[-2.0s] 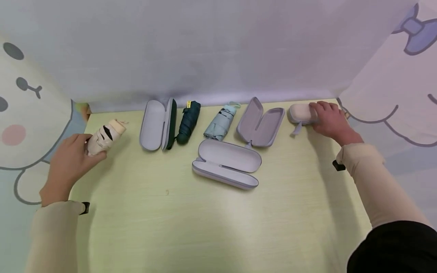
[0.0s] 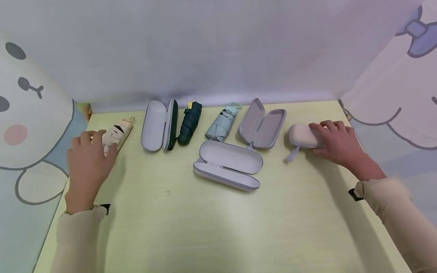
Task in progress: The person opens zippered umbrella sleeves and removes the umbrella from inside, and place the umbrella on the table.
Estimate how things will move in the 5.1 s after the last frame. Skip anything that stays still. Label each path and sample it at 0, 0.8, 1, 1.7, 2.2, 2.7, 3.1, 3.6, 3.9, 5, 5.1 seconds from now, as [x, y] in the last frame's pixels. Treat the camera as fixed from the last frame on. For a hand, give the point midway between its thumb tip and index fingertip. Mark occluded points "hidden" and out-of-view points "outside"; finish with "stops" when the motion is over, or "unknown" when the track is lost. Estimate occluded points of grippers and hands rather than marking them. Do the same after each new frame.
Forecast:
beige zippered case with gray strap: [311, 136] [295, 163] [289, 170] [266, 201] [254, 207] [244, 210] [234, 210] [228, 210] stops
long lilac case with pale lining: [228, 165] [228, 165] [228, 165] [245, 162] stops
left hand: [103, 139] [197, 173] [203, 177] [224, 175] [222, 170] [203, 202] [205, 220] [203, 225] [204, 229] stops
right hand: [316, 139] [298, 164] [291, 172] [267, 203] [255, 210] [242, 212] [233, 212] [226, 212] stops

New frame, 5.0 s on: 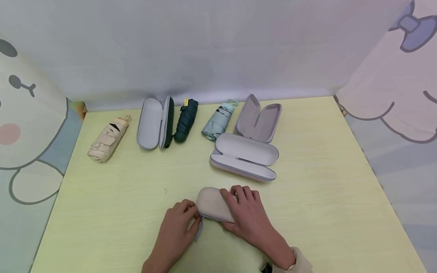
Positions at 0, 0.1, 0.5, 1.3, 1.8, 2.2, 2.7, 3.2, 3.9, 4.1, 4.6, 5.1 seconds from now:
left hand: [199, 226] [199, 225] [198, 224] [194, 219] [195, 215] [195, 214] [195, 215] [195, 216] [195, 221] [198, 221] [201, 225] [208, 226]

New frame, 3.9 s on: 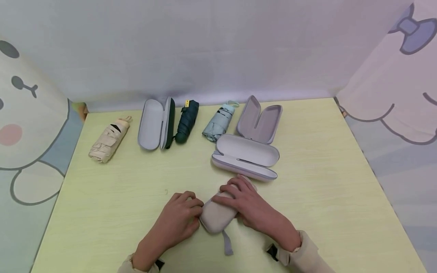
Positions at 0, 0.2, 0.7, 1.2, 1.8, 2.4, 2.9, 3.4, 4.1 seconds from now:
left hand: [196, 222] [199, 222] [202, 226] [209, 227] [212, 230] [220, 234] [217, 234] [217, 233] [216, 228]
right hand: [225, 206] [225, 205] [224, 208] [221, 213] [227, 192] [222, 196] stops

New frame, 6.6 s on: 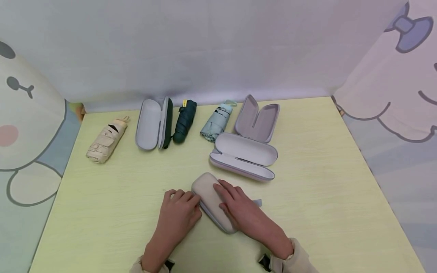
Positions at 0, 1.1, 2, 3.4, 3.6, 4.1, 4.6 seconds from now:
left hand: [196, 207] [187, 195] [187, 192] [192, 181] [193, 180] [194, 178] [191, 181]
right hand: [217, 198] [217, 198] [216, 198] [215, 199] [215, 199] [214, 200] [212, 207]

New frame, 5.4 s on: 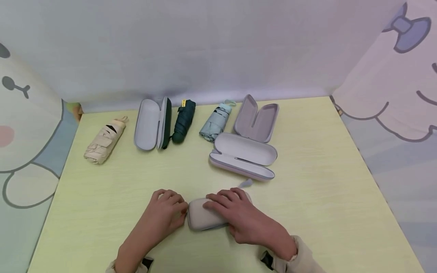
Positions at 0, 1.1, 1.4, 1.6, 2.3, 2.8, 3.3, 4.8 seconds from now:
left hand: [184, 216] [183, 213] [183, 210] [184, 210] [188, 205] [192, 202] [195, 201] [210, 196]
right hand: [218, 215] [217, 219] [217, 219] [217, 219] [215, 220] [214, 222] stops

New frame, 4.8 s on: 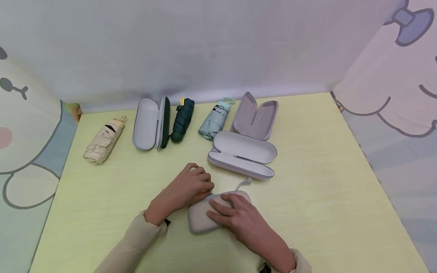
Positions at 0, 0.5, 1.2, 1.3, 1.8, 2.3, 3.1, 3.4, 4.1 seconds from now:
beige zippered case with gray strap: [218, 212] [219, 212] [219, 212] [218, 212] [219, 212] [219, 211] [218, 207] [217, 206] [218, 202]
left hand: [209, 195] [214, 193] [223, 191] [224, 192] [219, 191] [207, 202] [207, 203] [204, 195] [204, 184]
right hand: [213, 222] [213, 222] [212, 222] [212, 222] [216, 224] [226, 219] [229, 200] [232, 191] [222, 214]

